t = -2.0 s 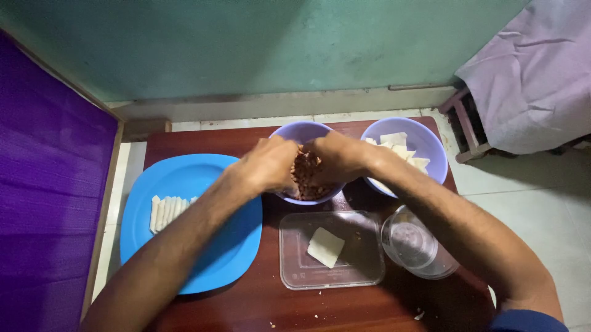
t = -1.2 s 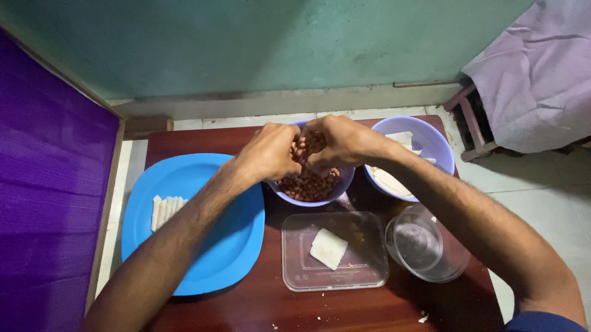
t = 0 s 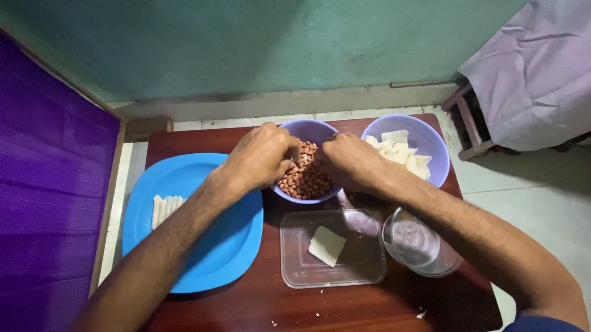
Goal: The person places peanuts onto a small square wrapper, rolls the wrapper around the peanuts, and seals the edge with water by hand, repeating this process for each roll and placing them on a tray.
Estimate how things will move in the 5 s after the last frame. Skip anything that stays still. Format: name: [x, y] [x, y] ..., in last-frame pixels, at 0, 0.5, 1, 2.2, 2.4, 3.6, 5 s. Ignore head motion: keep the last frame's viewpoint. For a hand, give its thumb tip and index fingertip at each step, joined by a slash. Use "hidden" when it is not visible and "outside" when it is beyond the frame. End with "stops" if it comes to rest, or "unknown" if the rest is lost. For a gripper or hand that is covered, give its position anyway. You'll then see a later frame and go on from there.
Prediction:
left hand: [291, 165]/[291, 160] [287, 170]/[284, 161] [284, 170]/[281, 159] [298, 174]/[300, 165] [310, 182]/[309, 173] [320, 266]/[323, 258] [326, 264]/[324, 261]
right hand: [325, 169]/[332, 164] [316, 170]/[316, 167] [333, 166]/[335, 161] [333, 149]/[326, 145] [347, 169]/[339, 162] [339, 262]/[331, 261] [336, 258]/[334, 259]

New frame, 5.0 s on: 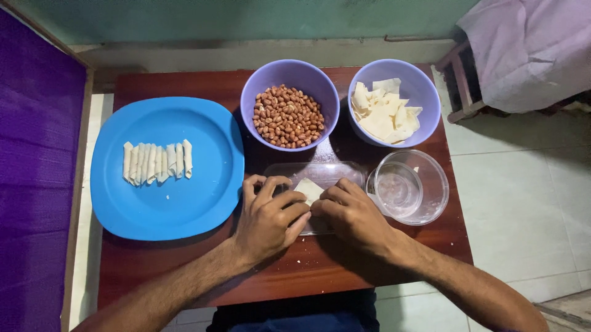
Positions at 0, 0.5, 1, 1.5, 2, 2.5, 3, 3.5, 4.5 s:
left hand: [309, 213]/[306, 210] [309, 212]/[306, 212] [306, 212]/[304, 210] [306, 208]/[303, 209] [306, 207]/[302, 208] [305, 207]/[303, 206] [305, 207]/[303, 205] [304, 203]/[302, 203] [303, 199]/[301, 197]
right hand: [319, 208]/[316, 210] [319, 214]/[316, 213] [318, 211]/[314, 209] [317, 210]/[314, 209] [315, 209]/[316, 210] [317, 210]/[312, 206] [314, 206]/[307, 202] [316, 204]/[312, 202] [311, 200]/[305, 197]

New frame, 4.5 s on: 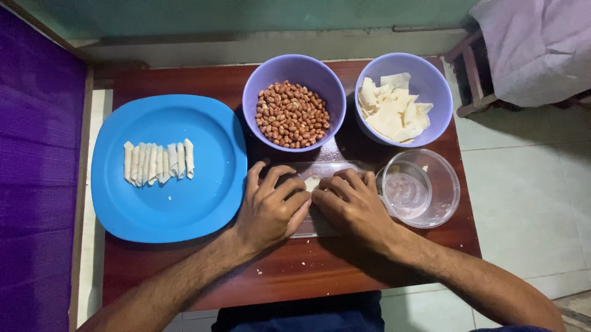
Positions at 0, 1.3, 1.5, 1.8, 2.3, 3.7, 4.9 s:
small square pastry wrapper: [312, 184] [313, 182] [313, 181] [313, 180] [312, 181] [303, 182] [351, 135]
left hand: [308, 199]/[306, 198] [309, 196]/[307, 190] [308, 193]/[305, 190] [306, 191]/[302, 189] [308, 190]/[303, 187] [309, 204]/[312, 188] [346, 141]/[361, 132]
right hand: [317, 202]/[310, 198] [315, 198]/[312, 191] [319, 195]/[316, 191] [319, 192]/[317, 188] [318, 189]/[315, 183] [314, 186]/[320, 177] [439, 161]/[447, 135]

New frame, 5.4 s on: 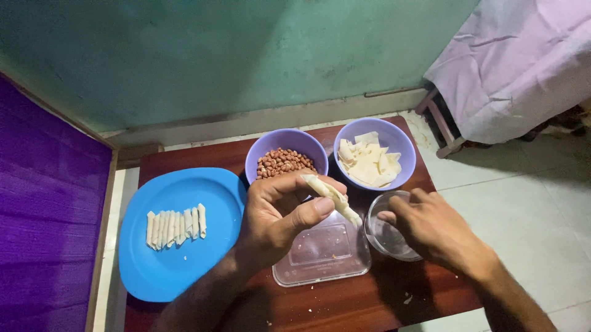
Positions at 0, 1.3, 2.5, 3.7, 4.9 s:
small square pastry wrapper: [332, 198] [343, 232] [340, 221] stops
left hand: [330, 204]/[336, 204] [341, 240]/[352, 234] [338, 228]/[346, 224] [334, 224]/[343, 222] [339, 238]/[339, 219]
right hand: [383, 223]/[395, 214] [384, 277]/[385, 266] [389, 268]/[390, 257] [377, 270]/[372, 260] [379, 284]/[367, 263]

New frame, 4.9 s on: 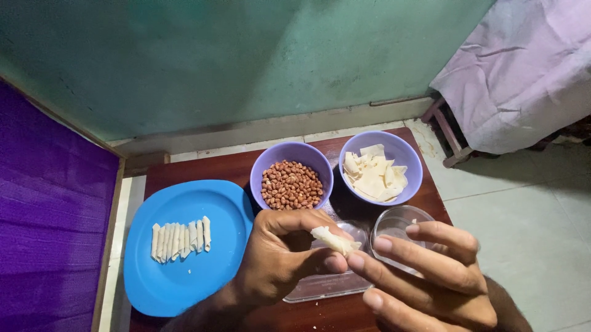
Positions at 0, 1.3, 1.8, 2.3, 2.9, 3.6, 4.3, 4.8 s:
small square pastry wrapper: [344, 245] [338, 235] [339, 238] [341, 245] [343, 251] [347, 273] [349, 260] [343, 253]
left hand: [344, 264]/[344, 243] [339, 251]/[338, 238] [344, 259]/[340, 235] [349, 263]/[344, 237] [347, 265]/[342, 240] [351, 283]/[346, 266] [353, 268]/[350, 245] [349, 263]/[341, 227]
right hand: [385, 314]/[373, 291] [351, 280]/[377, 260] [346, 256]/[389, 264] [355, 265]/[383, 266] [350, 260]/[403, 273] [356, 282]/[411, 277] [351, 271]/[411, 270] [347, 260]/[400, 263]

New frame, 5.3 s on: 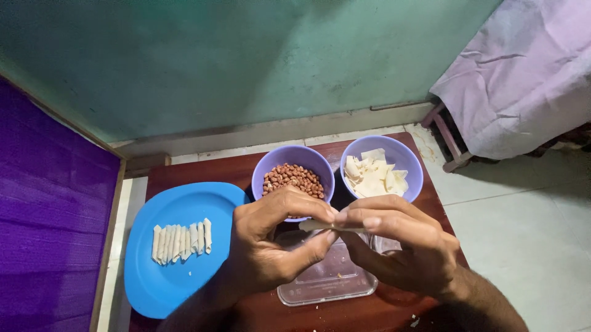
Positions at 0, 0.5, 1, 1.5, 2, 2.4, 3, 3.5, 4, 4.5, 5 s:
small square pastry wrapper: [335, 226] [335, 220] [326, 208] [274, 246] [216, 242] [216, 237] stops
left hand: [334, 232]/[331, 219] [332, 229]/[325, 208] [329, 212]/[323, 203] [267, 255]/[261, 253] [183, 247]/[184, 242] [180, 244]/[181, 243] [186, 243]/[189, 240] [185, 239]/[187, 240] [187, 241]/[189, 242] [184, 238]/[186, 240] [191, 240]/[187, 224]
right hand: [341, 232]/[366, 217] [342, 233]/[379, 217] [333, 217]/[349, 188] [286, 251]/[275, 223] [221, 232]/[206, 230] [219, 230]/[203, 227] [218, 227]/[219, 223] [218, 231]/[227, 229] [221, 238]/[219, 230] [222, 235]/[219, 228] [223, 237]/[223, 232]

